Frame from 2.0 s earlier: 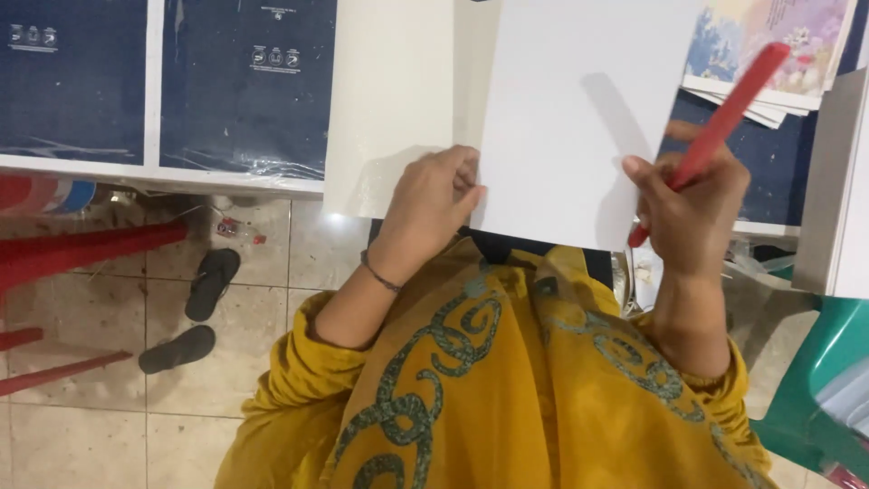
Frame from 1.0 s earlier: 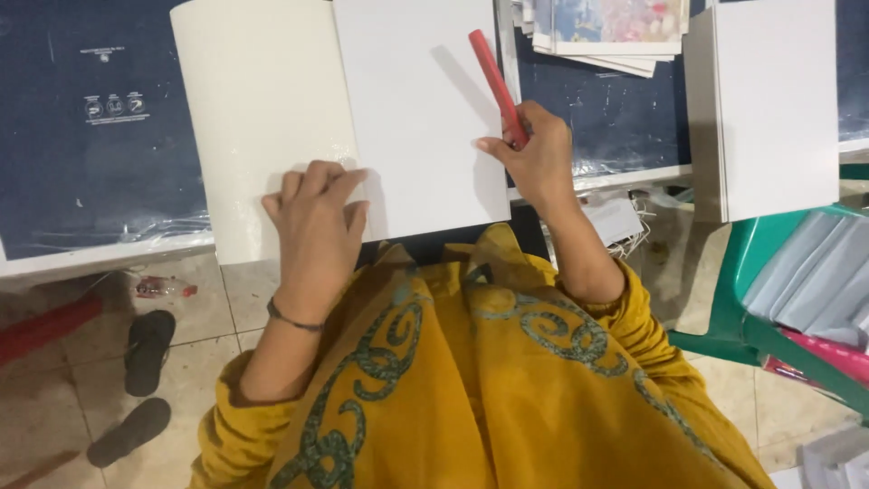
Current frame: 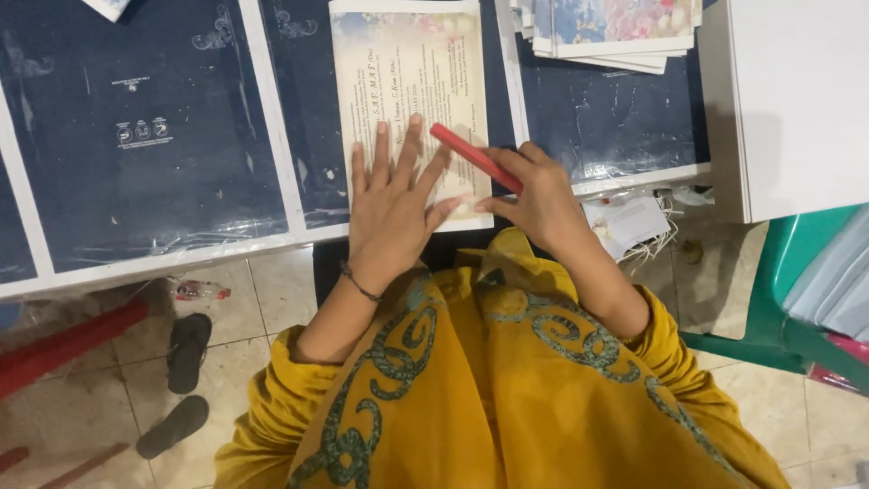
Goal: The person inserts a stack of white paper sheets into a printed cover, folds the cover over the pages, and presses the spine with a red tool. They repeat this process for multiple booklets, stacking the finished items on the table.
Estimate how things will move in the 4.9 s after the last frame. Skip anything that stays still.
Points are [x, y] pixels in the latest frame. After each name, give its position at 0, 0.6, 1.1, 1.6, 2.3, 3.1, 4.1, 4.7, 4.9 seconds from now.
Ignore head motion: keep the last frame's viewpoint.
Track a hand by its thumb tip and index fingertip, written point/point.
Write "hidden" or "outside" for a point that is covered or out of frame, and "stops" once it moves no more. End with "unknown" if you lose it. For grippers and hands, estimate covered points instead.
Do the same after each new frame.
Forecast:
red stick tool: [489, 164] [440, 153] [397, 108] [524, 62] [665, 40] [557, 155] [508, 176] [565, 112] [827, 64]
floral printed cover: [411, 115] [416, 116] [414, 126] [423, 117] outside stops
floral printed cover: [106, 7] [106, 7] [106, 7] [106, 7] outside [418, 134] [418, 132] [351, 138] [344, 139]
left hand: [461, 198]/[448, 151] [491, 267]/[495, 226] [446, 251]/[438, 223] [404, 232]/[368, 189] outside [322, 148]/[338, 157] [454, 209]/[453, 203] [231, 239]/[214, 232] [205, 230]/[195, 217]
right hand: [480, 210]/[482, 151] [470, 108]/[469, 74] [409, 95]/[405, 75] [489, 101]/[499, 100] [628, 54]/[641, 59] [532, 149]/[507, 150] [480, 206]/[483, 189] [574, 153]/[583, 147] [758, 103]/[804, 92]

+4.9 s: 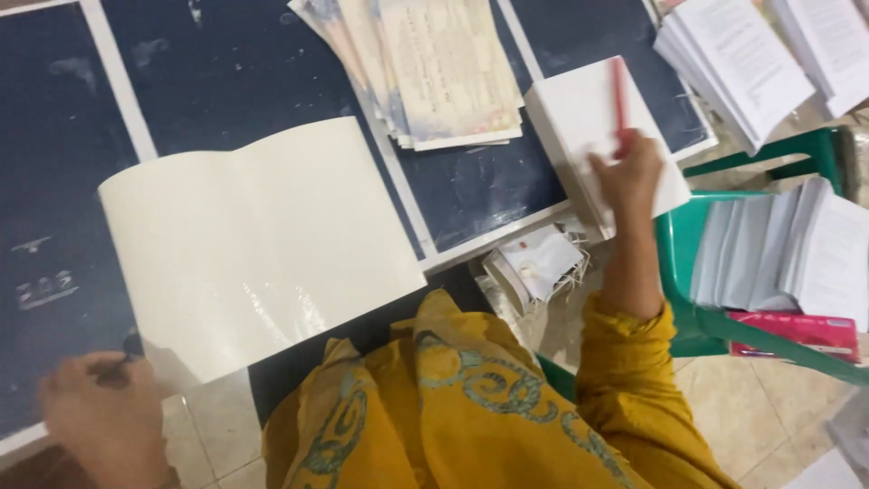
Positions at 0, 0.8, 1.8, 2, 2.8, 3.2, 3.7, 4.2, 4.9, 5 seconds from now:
red stick tool: [621, 120] [714, 155] [428, 201] [423, 201] [405, 204] [397, 201] [400, 226] [388, 173] [314, 279] [339, 179]
floral printed cover: [265, 251] [269, 247] [270, 239] [276, 237] [284, 248] [318, 221] [353, 200] [338, 214] [339, 227] [339, 227]
white insert sheet: [611, 143] [616, 109] [307, 228] [311, 227] [335, 233] [349, 218] hidden hidden hidden hidden
left hand: [128, 372]/[117, 361] [158, 336]/[153, 344] [299, 321]/[290, 294] [298, 322]/[290, 296] [296, 367]/[299, 349] [304, 265]/[299, 242] [376, 281]/[338, 236] [413, 305]/[412, 268] [269, 301]/[265, 299] [265, 293]/[250, 278]
right hand: [590, 153]/[615, 140] [662, 155]/[698, 154] [401, 236]/[408, 212] [398, 239]/[408, 213] [394, 238]/[424, 228] [390, 234]/[418, 225] [413, 141]/[396, 142] [373, 203]/[423, 208] [337, 271]/[351, 278] [338, 251]/[356, 258]

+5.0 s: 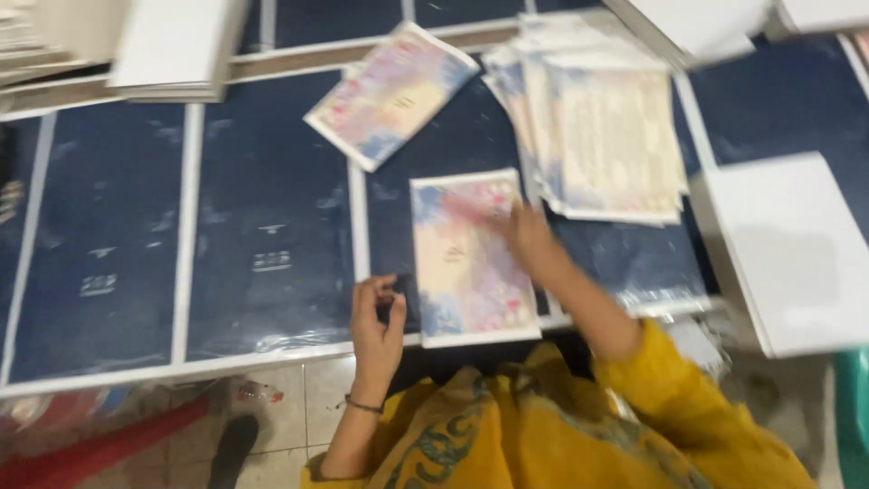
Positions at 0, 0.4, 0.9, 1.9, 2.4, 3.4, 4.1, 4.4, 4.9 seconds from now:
red stick tool: [486, 217] [494, 301] [589, 258] [565, 247] [567, 274] [546, 292] [556, 274] [539, 292] outside
floral printed cover: [474, 258] [472, 256] [486, 246] [591, 140] stops
floral printed cover: [391, 96] [391, 96] [391, 96] [384, 103] [449, 191] [475, 241] [452, 252] [434, 270] [416, 274]
left hand: [404, 299]/[396, 283] [449, 305]/[421, 269] [433, 306]/[415, 276] [427, 159]/[399, 137] [397, 250]/[391, 237] [518, 323]/[510, 323] [348, 329]/[348, 317] [322, 351]/[315, 352] [309, 325]/[304, 323]
right hand: [469, 279]/[481, 289] [519, 323]/[501, 311] [549, 288]/[560, 281] [558, 269]/[565, 260] [543, 286]/[539, 272] [516, 309]/[519, 304] [558, 315]/[564, 287] [557, 319]/[561, 308] [815, 254]/outside

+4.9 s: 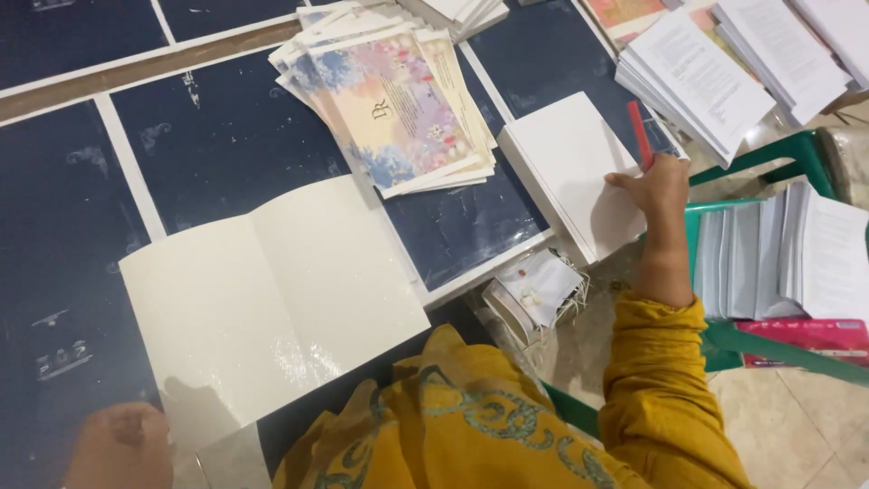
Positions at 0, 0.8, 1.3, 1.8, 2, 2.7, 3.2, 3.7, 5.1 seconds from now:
red stick tool: [642, 143] [644, 147] [647, 147] [580, 202] [543, 233] [406, 250] [391, 245] [375, 247] [274, 303]
floral printed cover: [278, 310] [284, 300] [289, 306] [279, 302] [265, 314] [267, 303] [276, 303] [265, 308] [315, 278]
white insert sheet: [581, 177] [587, 177] [592, 178] [572, 145] [415, 242] [306, 291] [320, 283] [316, 282] hidden
left hand: [154, 419]/[149, 418] [196, 386]/[191, 387] [198, 388]/[196, 388] [201, 378]/[202, 376] [288, 354]/[282, 329] [310, 364]/[302, 345] [306, 369]/[300, 345] [247, 431]/[217, 394] [416, 373]/[404, 325]
right hand: [605, 175]/[647, 175] [608, 176]/[656, 172] [613, 175]/[663, 171] [665, 176]/[664, 179] [519, 221]/[541, 208] [404, 278]/[407, 260] [400, 285]/[413, 270] [384, 286]/[404, 273] [277, 296]/[301, 293]

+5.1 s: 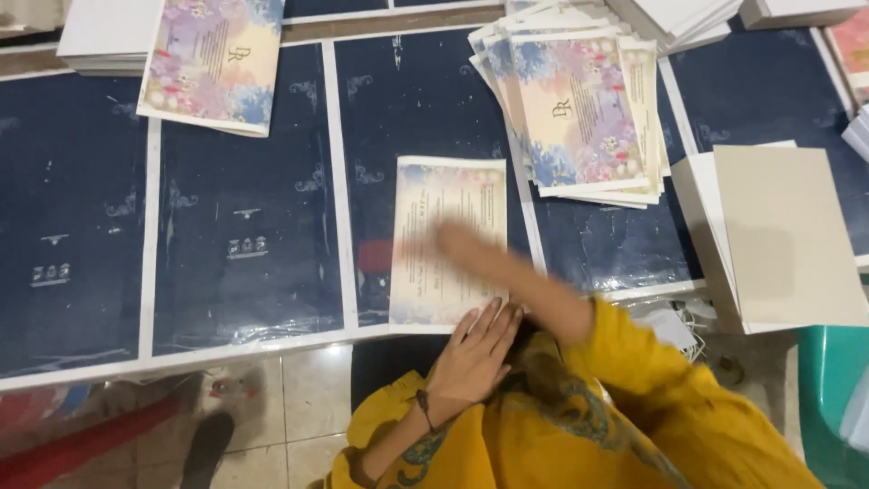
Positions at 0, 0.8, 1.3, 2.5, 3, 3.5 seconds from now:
red stick tool: [414, 251] [466, 270] [570, 242] [653, 211] stops
floral printed cover: [449, 242] [448, 246] [443, 238] [585, 113] [594, 105] [594, 110]
left hand: [511, 363]/[518, 314] [414, 298]/[390, 268] [403, 287]/[388, 262] [539, 83]/[496, 95] [553, 94]/[508, 88] [561, 92]/[529, 92]
right hand: [416, 246]/[431, 251] [478, 258]/[481, 250] [575, 263]/[578, 245] [626, 96]/[650, 104] [759, 64]/[743, 46] [862, 123]/[840, 124]

